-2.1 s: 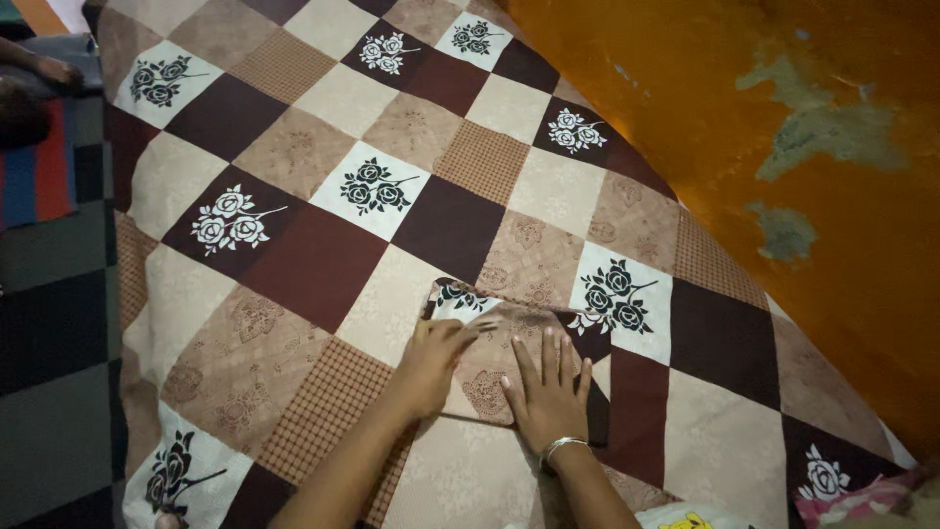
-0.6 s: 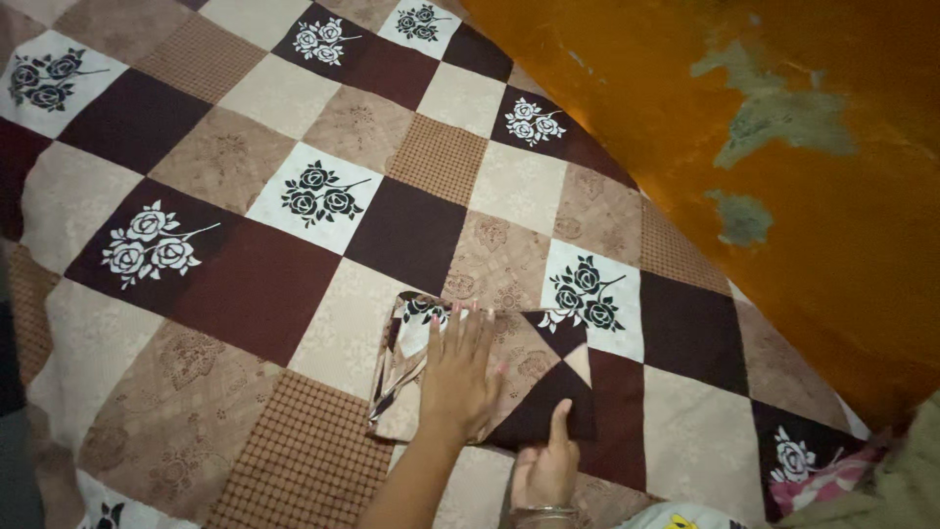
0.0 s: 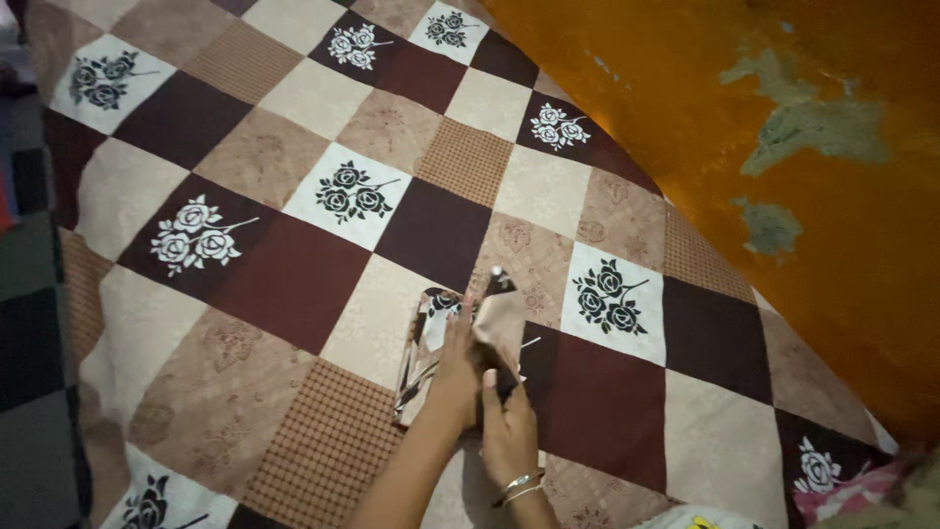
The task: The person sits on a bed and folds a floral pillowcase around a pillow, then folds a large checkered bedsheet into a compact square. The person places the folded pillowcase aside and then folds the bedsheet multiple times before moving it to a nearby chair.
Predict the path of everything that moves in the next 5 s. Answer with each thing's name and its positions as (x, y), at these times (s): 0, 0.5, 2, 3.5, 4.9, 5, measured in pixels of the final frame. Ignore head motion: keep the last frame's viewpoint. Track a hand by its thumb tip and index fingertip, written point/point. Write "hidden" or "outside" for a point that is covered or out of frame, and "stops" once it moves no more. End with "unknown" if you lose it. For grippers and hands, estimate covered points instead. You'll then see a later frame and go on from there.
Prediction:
folded brown checkered floral pillowcase: (473, 350) (464, 363) (464, 358) (465, 364) (508, 336) (542, 311)
left hand: (494, 355)/(500, 314) (409, 411)/(401, 364) (442, 351)/(453, 313) (459, 380)/(412, 327) (410, 445)/(401, 406) (411, 447)/(402, 405)
right hand: (490, 372)/(497, 352) (445, 408)/(431, 350) (462, 374)/(461, 351) (473, 382)/(515, 332) (540, 342)/(540, 337) (561, 334)/(568, 310)

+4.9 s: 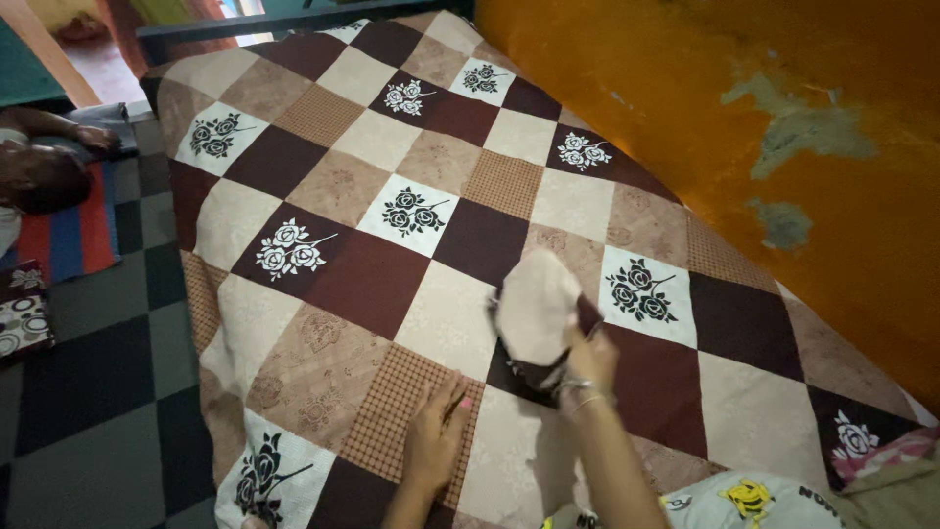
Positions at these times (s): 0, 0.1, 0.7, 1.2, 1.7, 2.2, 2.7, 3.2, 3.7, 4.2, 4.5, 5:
folded brown checkered floral pillowcase: (540, 319) (568, 290) (528, 355) (524, 359) (524, 354) (523, 352) (525, 350) stops
left hand: (466, 402)/(455, 376) (468, 402)/(456, 374) (473, 406)/(460, 377) (545, 424)/(542, 383) (553, 390)/(550, 381) (542, 397)/(543, 345) (530, 385)/(524, 332) (563, 415)/(550, 355) (547, 393)/(540, 356) (547, 401)/(540, 357) (539, 380)/(547, 344) (536, 386)/(536, 329)
right hand: (568, 321)/(567, 318) (585, 307)/(589, 289) (530, 377)/(525, 353) (575, 373)/(574, 375) (576, 363)/(569, 363) (571, 360)/(569, 355) (577, 352)/(578, 345) (591, 353)/(592, 349) (594, 364)/(591, 341) (561, 389)/(571, 375) (572, 384)/(578, 367) (568, 360)/(561, 338)

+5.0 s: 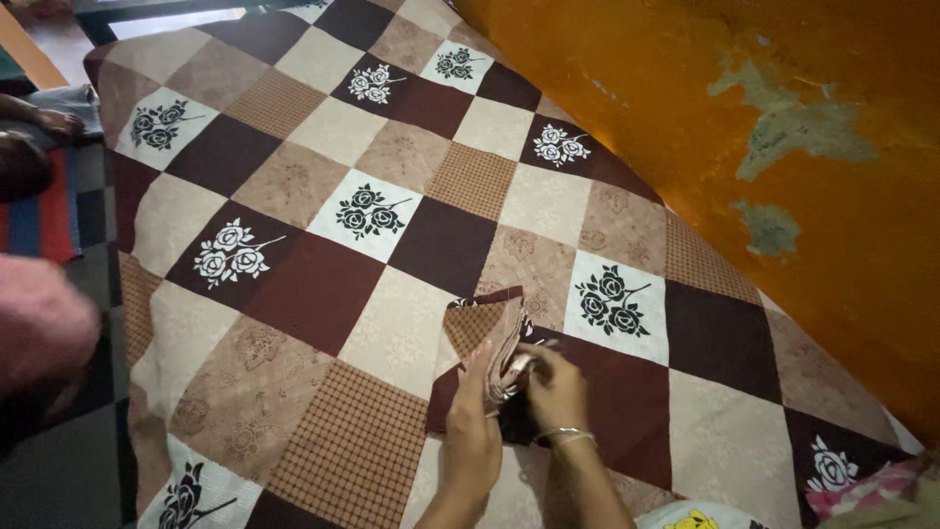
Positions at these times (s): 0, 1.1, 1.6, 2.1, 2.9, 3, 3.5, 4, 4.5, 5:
folded brown checkered floral pillowcase: (480, 357) (483, 359) (483, 361) (479, 359) (486, 363) (484, 363) (483, 357) (499, 300) (450, 220) outside
left hand: (481, 407)/(484, 341) (521, 424)/(516, 369) (519, 420)/(522, 369) (512, 415)/(517, 378) (507, 434)/(520, 398) (503, 447)/(522, 411) (489, 482)/(519, 428) (492, 268)/(484, 246) (382, 228)/(407, 258) outside
right hand: (527, 371)/(522, 346) (511, 298)/(496, 304) (501, 312)/(497, 317) (500, 318)/(496, 311) (491, 323)/(512, 286) (500, 337)/(528, 294) (511, 381)/(516, 388) (523, 297)/(528, 299) (482, 212)/(480, 213) outside

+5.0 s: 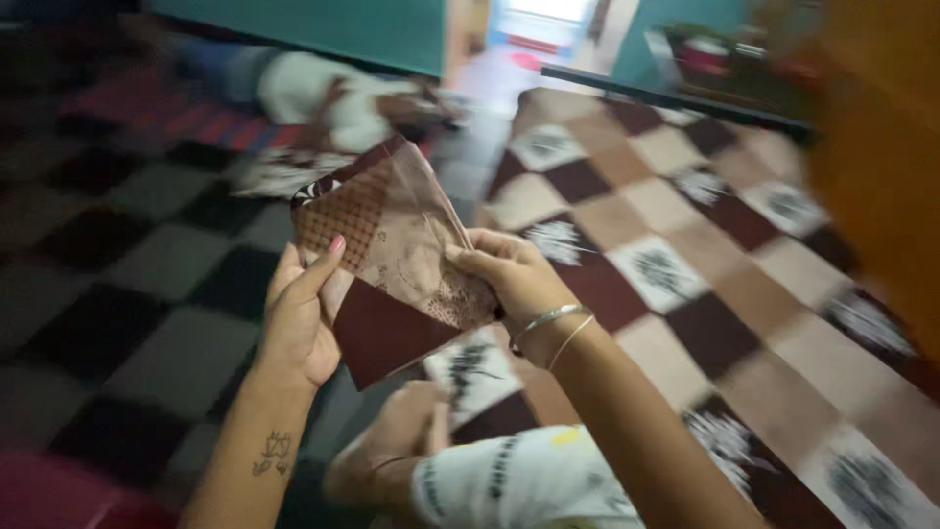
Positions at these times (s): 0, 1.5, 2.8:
folded brown checkered floral pillowcase: (392, 260) outside outside
left hand: (339, 244)/(335, 214) outside (155, 382)/(101, 343)
right hand: (451, 250)/(437, 248) outside (388, 286)/(352, 235)

